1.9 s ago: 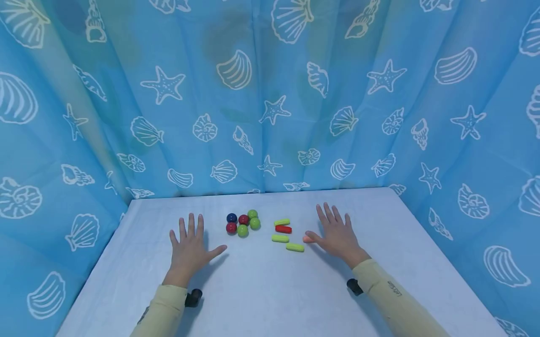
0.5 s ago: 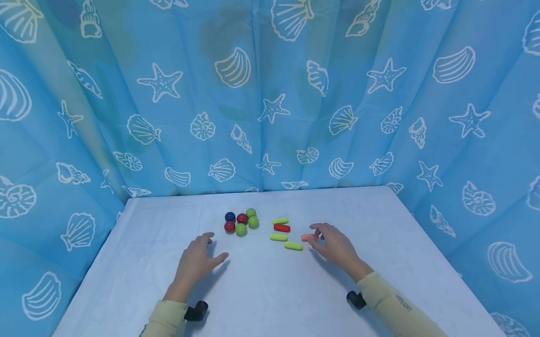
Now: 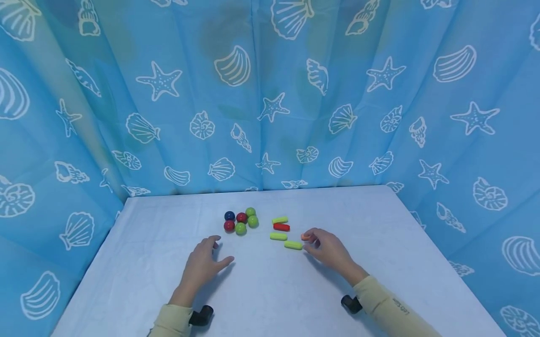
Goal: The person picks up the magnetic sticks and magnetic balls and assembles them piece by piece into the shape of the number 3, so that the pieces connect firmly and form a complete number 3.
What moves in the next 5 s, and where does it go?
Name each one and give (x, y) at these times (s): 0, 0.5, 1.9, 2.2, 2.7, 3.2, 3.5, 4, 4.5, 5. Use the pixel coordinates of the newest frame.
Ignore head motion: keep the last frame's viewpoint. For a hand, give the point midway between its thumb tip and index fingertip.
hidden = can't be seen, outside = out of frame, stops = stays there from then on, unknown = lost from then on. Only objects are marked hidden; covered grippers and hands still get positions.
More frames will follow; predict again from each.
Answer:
yellow-green magnetic stick: (294, 245) (293, 246) (288, 252) (284, 255) (276, 259) (270, 262) (265, 264) (260, 265) stops
left hand: (232, 245) (237, 249) (248, 253) (250, 254) (254, 256) (256, 258) (257, 259) stops
right hand: (307, 240) (302, 244) (297, 250) (293, 252) (286, 257) (279, 259) (275, 260) (270, 261) stops

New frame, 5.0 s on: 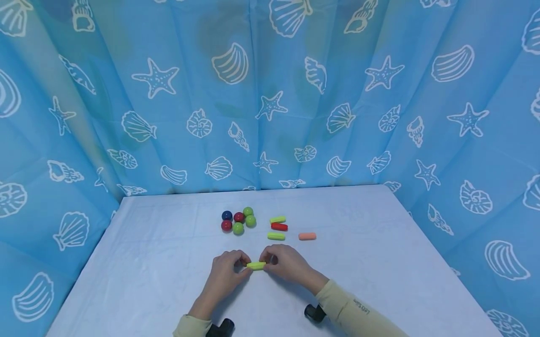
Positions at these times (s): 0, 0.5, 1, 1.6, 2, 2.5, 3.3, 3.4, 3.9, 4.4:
green magnetic ball: (251, 221) (251, 221) (251, 221) (251, 221) (251, 221) (250, 221) (252, 227) (252, 227) (254, 233) (256, 238)
right hand: (267, 261) (266, 252) (263, 238) (259, 224) (258, 218) (255, 217) (256, 224) (255, 225) (257, 230) (259, 233)

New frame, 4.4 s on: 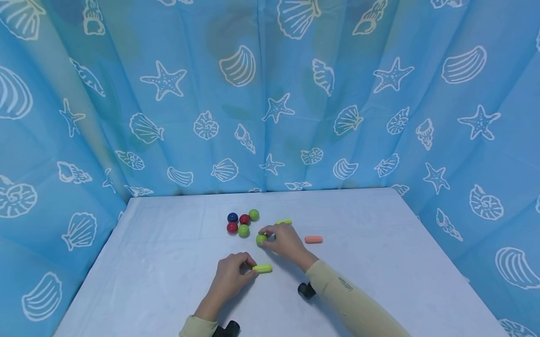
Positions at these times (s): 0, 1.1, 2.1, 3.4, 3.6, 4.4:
green magnetic ball: (262, 241) (268, 246) (276, 259) stops
left hand: (262, 265) (262, 265) (261, 263) (259, 261) (257, 257) (237, 236)
right hand: (265, 236) (271, 243) (279, 254) (278, 259) stops

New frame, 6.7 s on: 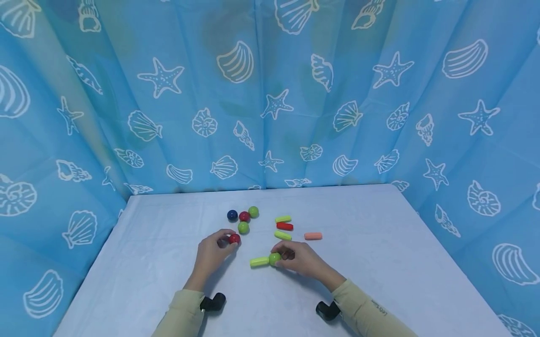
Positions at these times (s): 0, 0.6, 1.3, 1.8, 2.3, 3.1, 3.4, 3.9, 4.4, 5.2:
red magnetic ball: (235, 240) (240, 251) (243, 260) (243, 261) (244, 261) (245, 261) hidden hidden hidden hidden
left hand: (242, 236) (247, 247) (249, 255) (251, 257) (251, 256) (268, 252) (274, 252) stops
right hand: (278, 255) (278, 255) (278, 255) (278, 255) (279, 254) (279, 254) (280, 253) (280, 253) (285, 242) (284, 233)

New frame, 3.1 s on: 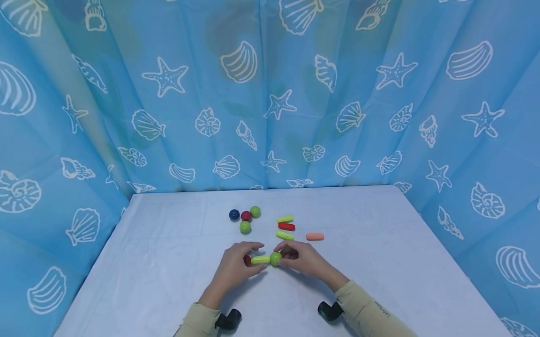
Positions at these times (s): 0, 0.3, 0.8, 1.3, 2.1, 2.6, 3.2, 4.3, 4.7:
yellow-green magnetic stick: (285, 236) (285, 236) (285, 236) (285, 236) (284, 235) (282, 240) (281, 246) (277, 242) (276, 242)
right hand: (281, 254) (282, 253) (282, 253) (287, 242) (286, 233) (282, 237) (282, 244) (280, 236) (279, 237)

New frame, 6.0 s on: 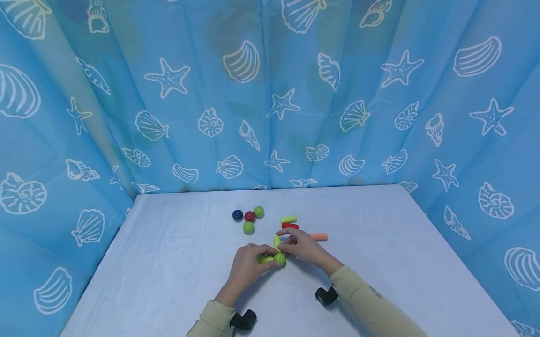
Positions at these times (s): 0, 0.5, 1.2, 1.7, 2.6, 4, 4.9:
green magnetic ball: (259, 213) (259, 213) (259, 213) (259, 213) (260, 212) (274, 228) (276, 232)
right hand: (281, 238) (283, 233) (276, 217) (269, 208) (263, 209) (277, 225) (279, 227)

